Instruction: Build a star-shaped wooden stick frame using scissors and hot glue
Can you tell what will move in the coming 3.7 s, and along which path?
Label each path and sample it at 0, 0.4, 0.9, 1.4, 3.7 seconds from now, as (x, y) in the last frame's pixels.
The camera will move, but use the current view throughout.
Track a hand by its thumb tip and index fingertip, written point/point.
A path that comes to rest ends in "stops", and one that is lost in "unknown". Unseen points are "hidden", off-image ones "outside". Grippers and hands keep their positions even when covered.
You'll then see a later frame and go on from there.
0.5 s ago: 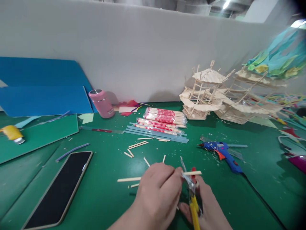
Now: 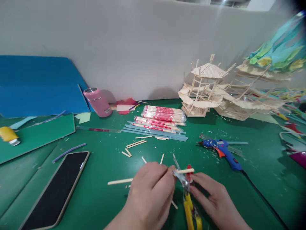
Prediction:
long wooden stick: (151, 177) (153, 178) (153, 179) (150, 176) (142, 176)
left hand: (172, 179)/(177, 181) (173, 183)/(181, 178) (171, 183)/(180, 180) (170, 179)/(178, 175) (162, 167)/(166, 179)
right hand: (190, 187)/(185, 183) (191, 186)/(186, 178) (192, 181)/(187, 176) (191, 180)/(185, 179) unknown

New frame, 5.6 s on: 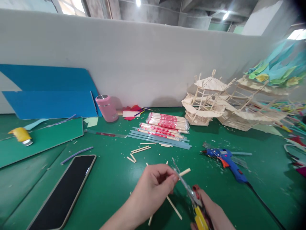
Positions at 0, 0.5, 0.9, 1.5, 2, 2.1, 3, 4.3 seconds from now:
red and yellow scissors: hidden (195, 200) (194, 199) (193, 197) (194, 197) (194, 198) (198, 196) (210, 173)
long wooden stick: (160, 185) (158, 182) (157, 181) (155, 181) (154, 182) (157, 184) (154, 178) hidden
left hand: (179, 176)/(180, 186) (175, 172)/(178, 181) (175, 172)/(176, 181) (173, 171)/(176, 178) (173, 171)/(176, 180) (174, 172)/(175, 183) (171, 164)/(171, 174) unknown

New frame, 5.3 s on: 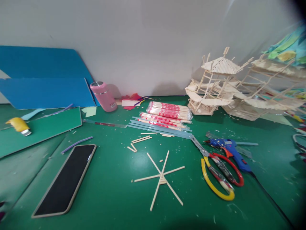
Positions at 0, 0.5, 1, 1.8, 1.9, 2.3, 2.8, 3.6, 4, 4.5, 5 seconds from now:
red and yellow scissors: (212, 164) (212, 164) (212, 164) (212, 164) (212, 164) (212, 164) (212, 164) (212, 164) (214, 164) (207, 178) (197, 197)
short wooden stick piece: hidden hidden (183, 188) (180, 170) (178, 173) (175, 177) (165, 181) (154, 175) (156, 164) (158, 173) (159, 182)

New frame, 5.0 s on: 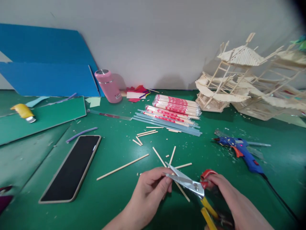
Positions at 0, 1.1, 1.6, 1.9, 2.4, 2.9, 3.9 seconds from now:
red and yellow scissors: (206, 195) hidden hidden (223, 175) (224, 164) stops
short wooden stick piece: (168, 177) (169, 182) (176, 187) (176, 184) (167, 169) (169, 186) (169, 181)
left hand: (173, 176)/(177, 179) (176, 185)/(181, 195) (178, 187)/(183, 199) (178, 182)/(181, 189) (168, 171)/(173, 173) (168, 188)/(173, 174) (165, 180)/(165, 189)

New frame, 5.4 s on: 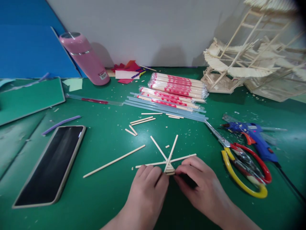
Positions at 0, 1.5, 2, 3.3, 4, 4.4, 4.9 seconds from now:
left hand: (167, 177)/(167, 186) (163, 176)/(167, 181) (163, 172)/(164, 183) stops

